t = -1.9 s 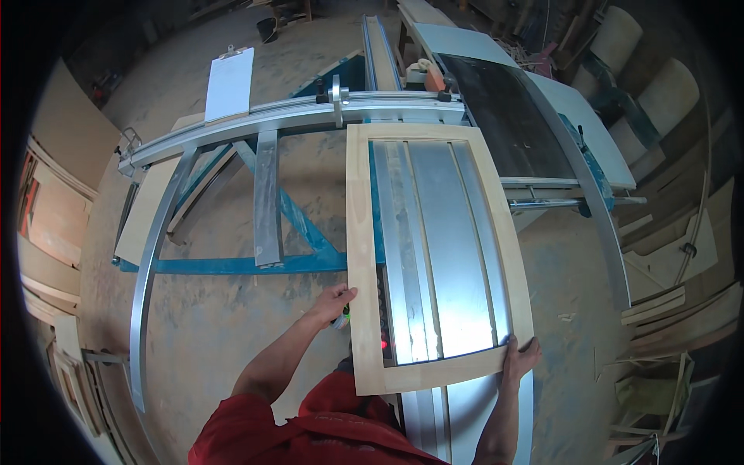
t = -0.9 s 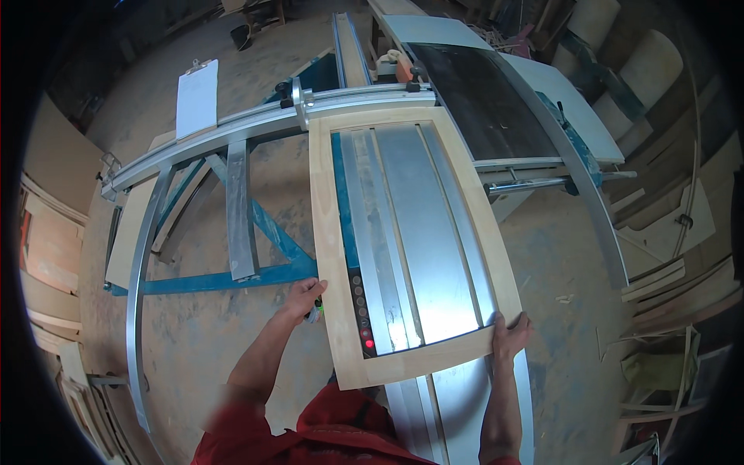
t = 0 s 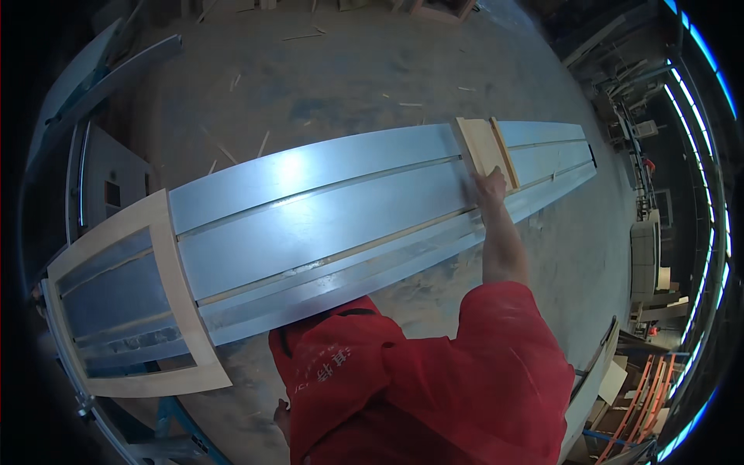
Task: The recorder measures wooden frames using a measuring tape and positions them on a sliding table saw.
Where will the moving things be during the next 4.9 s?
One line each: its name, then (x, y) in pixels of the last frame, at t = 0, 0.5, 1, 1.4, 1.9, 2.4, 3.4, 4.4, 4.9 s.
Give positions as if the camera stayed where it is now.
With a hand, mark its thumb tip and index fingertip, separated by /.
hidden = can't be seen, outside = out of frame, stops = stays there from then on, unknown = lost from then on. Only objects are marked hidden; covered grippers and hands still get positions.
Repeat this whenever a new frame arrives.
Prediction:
light wooden door frame: (126, 302) (126, 302) (126, 302) (126, 302) (126, 302) (126, 302) (168, 340) (166, 352) (165, 353)
green and silver tape measure: (258, 428) (292, 431) (286, 440) (282, 448) (192, 424) (209, 438) (252, 442) (249, 450) (251, 452)
wooden push block jig: (487, 155) (404, 207) (223, 263) (230, 244) (268, 241) stops
left hand: (279, 396)/(285, 401) (273, 413)/(279, 414) (296, 446)/(292, 442) (274, 442)/(261, 435) (198, 425)/(180, 405) (196, 426)/(203, 430) (226, 443)/(231, 440) (229, 448)/(233, 444) (230, 449)/(234, 446)
right hand: (472, 173)/(492, 168) (364, 255)/(382, 227) (173, 349)/(178, 326) (169, 361)/(168, 337) (181, 406)/(174, 403) (136, 256)/(140, 246) (152, 288)/(161, 276) (147, 334)/(145, 317) (147, 335)/(145, 320)

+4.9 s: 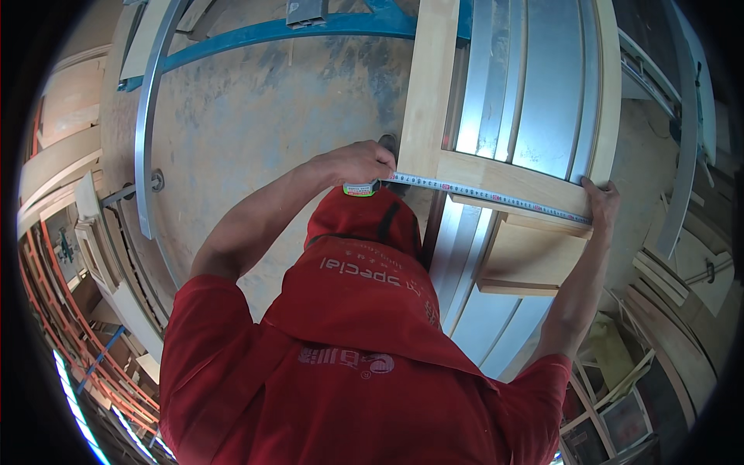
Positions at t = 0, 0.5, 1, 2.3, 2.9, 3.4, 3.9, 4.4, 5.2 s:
light wooden door frame: (514, 91) (498, 98) (502, 91) (605, 104) (600, 89) (583, 84) (574, 64) outside (575, 10)
green and silver tape measure: (360, 187) (350, 196) (348, 188) (511, 366) (491, 324) (491, 324) hidden hidden hidden
wooden push block jig: (529, 251) (529, 251) (529, 251) (529, 251) (564, 238) (607, 214) (598, 208) (575, 187) (583, 201)
left hand: (389, 176)/(388, 179) (375, 186)/(375, 188) (374, 178)/(373, 181) (604, 247)/(615, 228) (611, 213)/(627, 208) (604, 174)/(615, 170) (597, 166)/(612, 160) (493, 69)/(486, 62) (474, 143)/(468, 148)
right hand: (585, 179)/(593, 188) (569, 183)/(578, 192) (574, 178)/(583, 185) (523, 362)/(518, 361) (602, 292)/(608, 297) (612, 259)/(613, 267) (631, 233)/(636, 228) (592, 132)/(601, 126) (599, 144)/(612, 138)

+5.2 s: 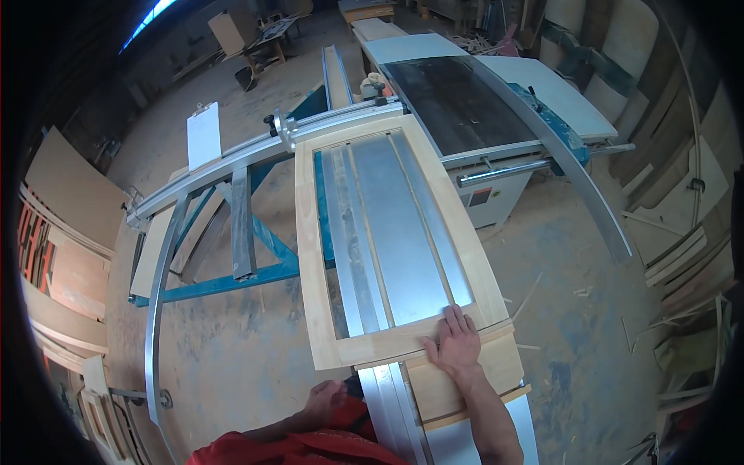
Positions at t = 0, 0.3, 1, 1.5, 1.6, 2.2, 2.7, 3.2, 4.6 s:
light wooden door frame: (393, 232) (391, 228) (401, 232) (414, 236) (417, 235) (423, 247) (417, 268) (389, 274) (363, 286)
wooden push block jig: (465, 377) (459, 374) (471, 372) (479, 370) (481, 370) (480, 368) (468, 379) (452, 384) (427, 378)
aluminium sliding saw table with fence: (413, 308) (413, 308) (411, 306) (415, 304) (417, 305) (425, 315) (424, 333) (421, 357) (394, 387)
left hand: (339, 382)/(340, 386) (344, 348)/(349, 349) (361, 349)/(366, 347) (372, 346)/(381, 344) (373, 346)/(382, 344) (377, 350)/(381, 345) (370, 358)/(373, 352) (353, 358)/(351, 351) (341, 350)/(338, 345)
right hand: (427, 338)/(444, 323) (423, 334)/(441, 319) (433, 335)/(452, 314) (444, 334)/(461, 315) (446, 334)/(463, 316) (449, 338)/(465, 322) (439, 350)/(455, 337) (416, 354)/(432, 343) (394, 346)/(409, 335)

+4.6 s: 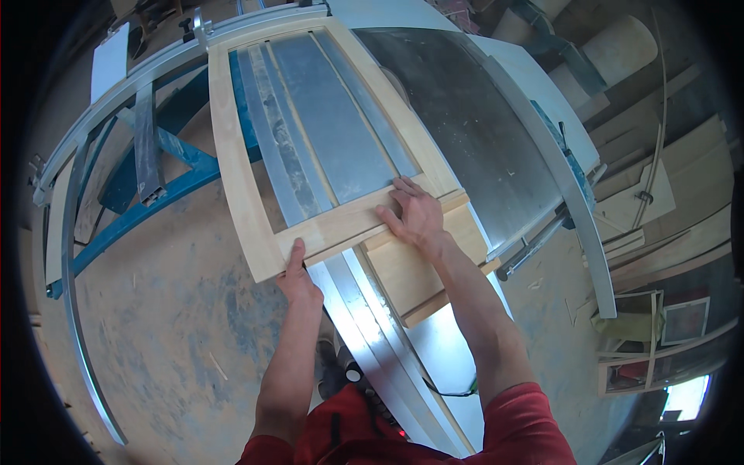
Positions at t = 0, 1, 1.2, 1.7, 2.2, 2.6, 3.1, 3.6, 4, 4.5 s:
light wooden door frame: (323, 130) (365, 124) (367, 129) (354, 98) (356, 108) (336, 93) (305, 65) (281, 56) (259, 111) (237, 134)
wooden push block jig: (424, 258) (450, 247) (460, 254) (458, 229) (470, 233) (495, 282) (510, 335) (517, 364) (523, 458) (523, 458)
aluminium sliding saw table with fence: (389, 279) (470, 281) (480, 299) (499, 264) (532, 297) (532, 297) (532, 297) (532, 297) (465, 293) (432, 297)
left hand: (300, 241)/(292, 240) (321, 227)/(321, 223) (327, 239)/(329, 235) (300, 240)/(316, 237) (295, 187)/(290, 189) (269, 175)/(265, 179) (238, 141)/(237, 148) (215, 141)/(211, 150) (206, 236)/(205, 230) (198, 267)/(197, 259)
right hand: (381, 210)/(394, 194) (412, 197)/(422, 187) (420, 209)/(430, 198) (430, 185)/(431, 177) (439, 195)/(441, 193) (448, 251)/(454, 256) (470, 317)/(474, 319) (476, 343)/(488, 344) (467, 341)/(484, 340) (457, 349)/(478, 347)

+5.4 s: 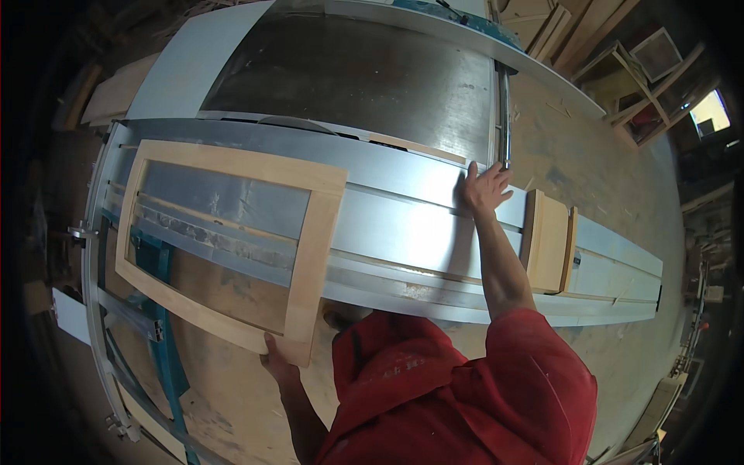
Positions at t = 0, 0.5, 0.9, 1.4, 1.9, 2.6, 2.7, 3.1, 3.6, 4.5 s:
light wooden door frame: (221, 242) (241, 220) (224, 275) (517, 267) (609, 95) (565, 43) (562, 41) (554, 41) (528, 55) (474, 60)
left hand: (268, 335)/(269, 330) (277, 321)/(275, 319) (291, 367)/(288, 360) (456, 389)/(451, 373) (600, 131)/(591, 131) (552, 64)/(550, 64) (550, 63)/(546, 63) (543, 65)/(536, 64) (517, 81)/(507, 76) (455, 89)/(444, 88)
right hand: (465, 166)/(492, 161) (408, 167)/(424, 142) (442, 281)/(458, 260) (631, 274)/(622, 269) (663, 152)/(658, 153) (602, 77)/(601, 76) (598, 74)/(598, 73) (599, 80)/(600, 77) (588, 93)/(588, 91) (544, 94)/(546, 92)

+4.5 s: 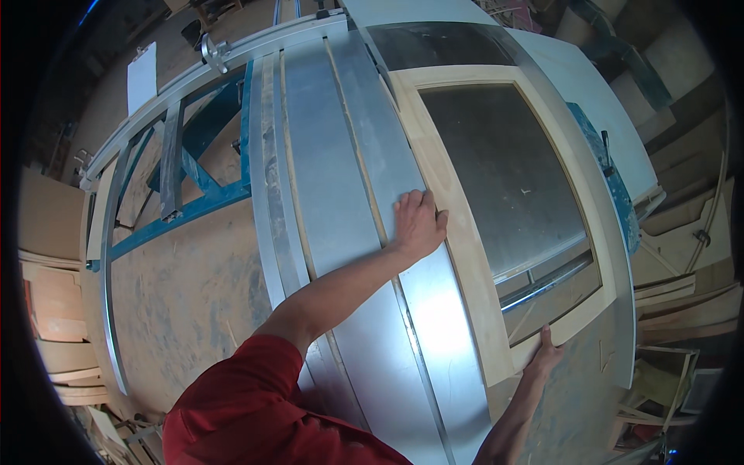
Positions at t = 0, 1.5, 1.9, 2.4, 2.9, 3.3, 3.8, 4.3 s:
light wooden door frame: (511, 209) (425, 125) (408, 104) (425, 101) (429, 104) (426, 115) (443, 132) (462, 153)
aluminium sliding saw table with fence: (360, 250) (360, 250) (360, 250) (325, 179) (339, 193) (336, 208) (350, 218) (373, 246)
left hand: (442, 215)/(432, 201) (387, 160)/(379, 141) (378, 149)/(371, 130) (269, 174)/(254, 156) (277, 179)/(259, 165) (277, 185)/(261, 171) (290, 186)/(273, 173) (303, 205)/(284, 190)
right hand: (547, 326)/(554, 325) (474, 209)/(493, 210) (457, 178)/(468, 184) (463, 161)/(476, 166) (458, 150)/(473, 153) (453, 160)/(466, 161) (463, 170)/(477, 170) (483, 192)/(489, 188)

